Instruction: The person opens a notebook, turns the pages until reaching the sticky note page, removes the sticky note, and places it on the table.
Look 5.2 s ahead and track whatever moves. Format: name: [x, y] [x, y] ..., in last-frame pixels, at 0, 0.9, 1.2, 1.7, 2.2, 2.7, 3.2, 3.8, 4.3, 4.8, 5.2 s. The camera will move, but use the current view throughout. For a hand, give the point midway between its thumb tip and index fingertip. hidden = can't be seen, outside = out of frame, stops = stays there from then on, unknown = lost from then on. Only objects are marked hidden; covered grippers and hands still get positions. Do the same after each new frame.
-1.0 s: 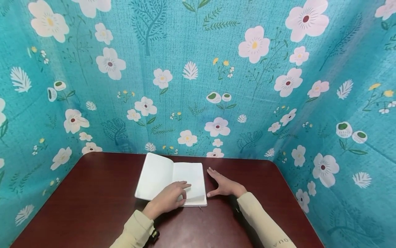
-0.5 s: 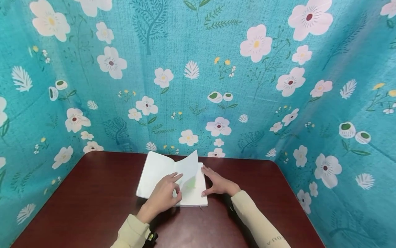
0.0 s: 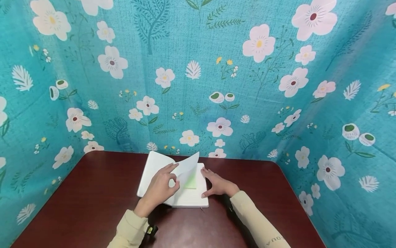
green sticky note: [191, 182] [191, 182] [191, 182] [191, 182] [191, 182] [191, 182] [191, 182] [191, 182] [191, 182] [191, 182] [181, 183]
left hand: [179, 183] [164, 183] [156, 186] [143, 197] [140, 204] [140, 206] [155, 187] [174, 179] stops
right hand: [204, 183] [204, 183] [204, 183] [204, 183] [204, 183] [204, 183] [204, 183] [204, 183] [203, 182] [187, 183] [183, 183]

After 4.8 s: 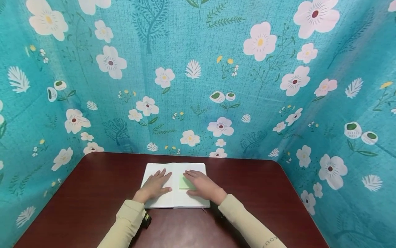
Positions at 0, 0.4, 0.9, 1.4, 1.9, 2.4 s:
green sticky note: [185, 183] [182, 184] [186, 179] [189, 173] [193, 167] [209, 159]
right hand: [188, 184] [184, 184] [187, 184] [189, 175] [198, 162] [214, 154]

